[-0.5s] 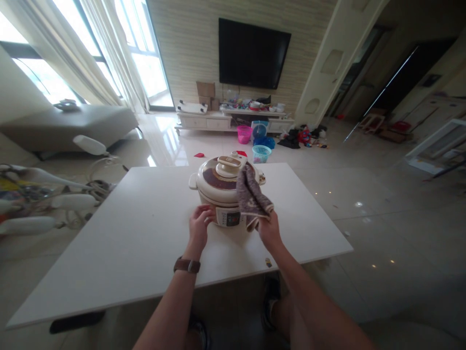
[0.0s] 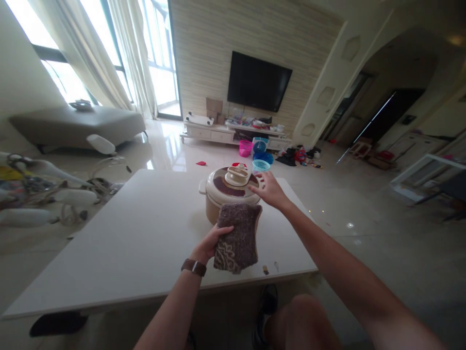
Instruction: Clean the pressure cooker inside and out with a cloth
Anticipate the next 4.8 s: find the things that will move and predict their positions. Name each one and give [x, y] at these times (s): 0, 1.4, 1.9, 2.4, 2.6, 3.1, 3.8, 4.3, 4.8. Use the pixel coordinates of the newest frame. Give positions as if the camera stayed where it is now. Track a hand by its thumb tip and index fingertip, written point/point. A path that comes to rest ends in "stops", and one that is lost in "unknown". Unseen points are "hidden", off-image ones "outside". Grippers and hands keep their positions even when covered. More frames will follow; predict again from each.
brown patterned cloth: [237, 236] [233, 234] [233, 235] [224, 253] [228, 250] [246, 257] [295, 240] [258, 192] [239, 215]
beige pressure cooker: [229, 198] [229, 198] [229, 198] [233, 211] [233, 211] [231, 220] stops
pressure cooker lid with handle: [234, 183] [232, 186] [231, 188] [235, 196] [234, 199] stops
left hand: [234, 230]/[235, 222] [232, 226]/[231, 219] [232, 228]/[232, 221] [220, 241]/[226, 229] [221, 241]/[228, 229] [242, 246]/[244, 235] [252, 246]/[255, 243] [231, 231]/[221, 219] [210, 229]/[199, 224]
right hand: [245, 188]/[250, 179] [242, 183]/[232, 174] [240, 183]/[231, 172] [242, 191]/[234, 181] [241, 193]/[232, 183] [279, 246]/[263, 239] [300, 235]/[297, 233] [259, 203]/[257, 190] [227, 234]/[222, 211]

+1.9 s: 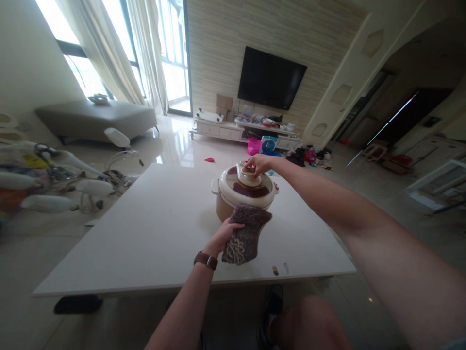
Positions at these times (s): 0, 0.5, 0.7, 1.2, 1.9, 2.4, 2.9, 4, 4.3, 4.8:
brown patterned cloth: [245, 233] [238, 250] [242, 248] [261, 256] [311, 243] [272, 191] [253, 214] [281, 217] [275, 225] [268, 225]
beige pressure cooker: [242, 201] [246, 209] [246, 209] [247, 218] [247, 218] [247, 218] [247, 218] [244, 219] [246, 219] [251, 210]
pressure cooker lid with handle: [246, 186] [251, 194] [251, 197] [259, 200] [259, 200] [259, 200] [259, 200] [254, 197] [262, 197] [271, 191]
left hand: [245, 226]/[244, 220] [235, 239]/[239, 227] [236, 239]/[241, 227] [257, 245]/[258, 234] [267, 246]/[269, 243] [245, 229]/[236, 217] [223, 226]/[213, 220] unknown
right hand: [254, 182]/[244, 169] [256, 189]/[248, 179] [256, 191]/[245, 181] [297, 248]/[278, 240] [317, 239]/[312, 236] [273, 203]/[271, 189] [241, 232]/[237, 209] [277, 224]/[275, 218] [273, 225]/[271, 220] [264, 226]/[262, 221]

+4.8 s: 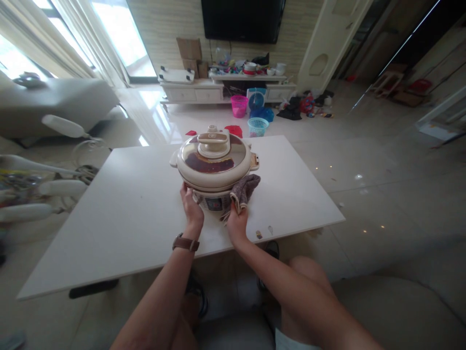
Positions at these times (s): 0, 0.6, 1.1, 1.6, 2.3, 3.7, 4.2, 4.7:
brown patterned cloth: [243, 193] [264, 168] [257, 169] [255, 172] [245, 172] [229, 191] [205, 198] [179, 205]
beige pressure cooker: [216, 183] [215, 182] [212, 177] [210, 176] [205, 173] [217, 169] stops
pressure cooker lid with handle: [214, 156] [214, 155] [210, 152] [207, 151] [202, 149] [215, 148] stops
left hand: [189, 188]/[187, 180] [234, 204]/[202, 198] [224, 194]/[189, 191] [216, 194]/[182, 188] [208, 199]/[186, 191] [202, 192]/[193, 179] [214, 198]/[222, 204] [150, 195]/[150, 188]
right hand: [237, 196]/[238, 190] [264, 166]/[263, 164] [255, 170]/[256, 167] [256, 169]/[256, 167] [239, 161]/[243, 161] [231, 176]/[240, 174] unknown

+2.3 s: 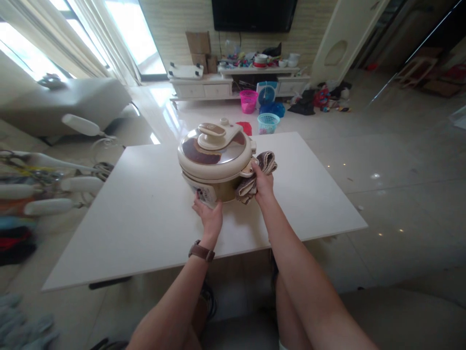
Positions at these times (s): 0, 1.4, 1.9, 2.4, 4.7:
brown patterned cloth: [258, 173] [242, 194] [217, 200] [190, 207] [213, 194]
beige pressure cooker: [217, 174] [228, 171] stops
pressure cooker lid with handle: [215, 149] [227, 148] stops
left hand: [219, 201]/[197, 192] [213, 193]/[204, 180] [225, 201]/[234, 207] [162, 197]/[162, 190] [213, 188]/[217, 182]
right hand: [253, 161]/[257, 161] [245, 178]/[254, 175] unknown

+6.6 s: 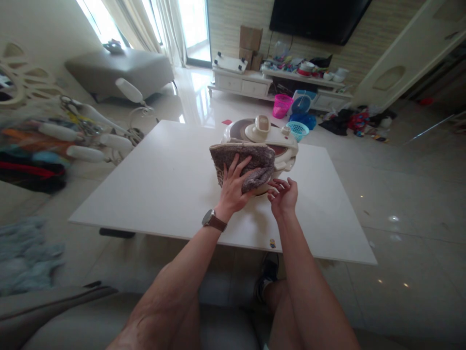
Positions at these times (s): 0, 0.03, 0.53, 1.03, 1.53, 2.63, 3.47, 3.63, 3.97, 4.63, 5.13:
brown patterned cloth: [242, 165] [241, 165] [237, 168] hidden hidden [219, 169] [226, 150] [244, 159] [228, 147] [213, 162] [254, 201]
left hand: [257, 186]/[260, 170] [256, 185]/[258, 169] [243, 185]/[240, 171] unknown
right hand: [285, 177]/[275, 181] [286, 178]/[277, 181] [280, 180]/[275, 182] [272, 175]/[270, 180] [274, 178]/[274, 181] [276, 178]/[276, 180] [274, 187]/[273, 187] [276, 189]/[276, 189] [282, 193]/[280, 192] [288, 191]/[285, 191] [284, 196]/[273, 193]

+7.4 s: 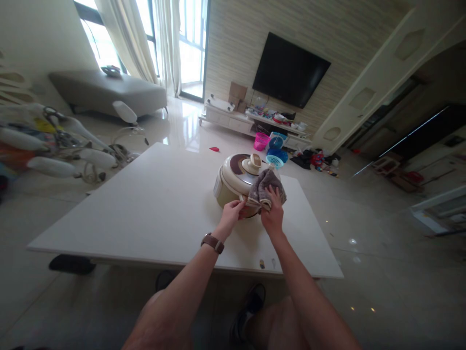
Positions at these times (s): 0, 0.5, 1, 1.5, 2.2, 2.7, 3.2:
brown patterned cloth: [267, 190] [263, 214] [260, 216] [258, 217] [259, 212] [247, 219] [258, 214]
left hand: [249, 200]/[247, 206] [249, 199]/[246, 205] [250, 199]/[246, 203] [245, 200]/[242, 204] [226, 196]/[227, 198] [219, 195]/[218, 196] [223, 198]/[222, 198]
right hand: [265, 202]/[265, 187] [268, 207]/[266, 206] [263, 209]/[261, 206] [263, 211]/[262, 209] [257, 211]/[256, 209] [257, 215]/[253, 211] [267, 210]/[265, 208]

